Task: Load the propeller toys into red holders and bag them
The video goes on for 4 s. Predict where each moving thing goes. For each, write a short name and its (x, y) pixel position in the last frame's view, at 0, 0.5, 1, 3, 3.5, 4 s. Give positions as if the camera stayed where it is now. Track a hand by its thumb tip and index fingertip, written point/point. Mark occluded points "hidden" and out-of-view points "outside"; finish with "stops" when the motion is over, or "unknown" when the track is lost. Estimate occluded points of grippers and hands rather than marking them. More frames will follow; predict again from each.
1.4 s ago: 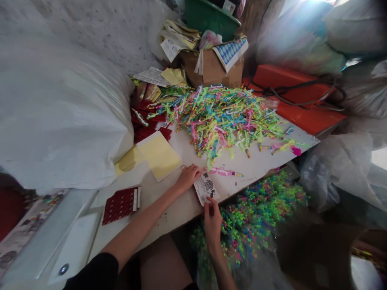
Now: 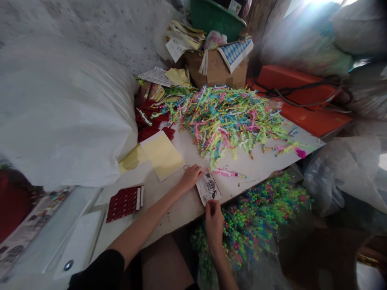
white printed paper label: (208, 188) (208, 189) (192, 208) hidden hidden hidden
left hand: (203, 173)/(202, 174) (201, 175)/(199, 176) (180, 206)/(174, 208) unknown
right hand: (209, 203)/(207, 203) (208, 202)/(211, 204) (200, 221)/(209, 208) unknown

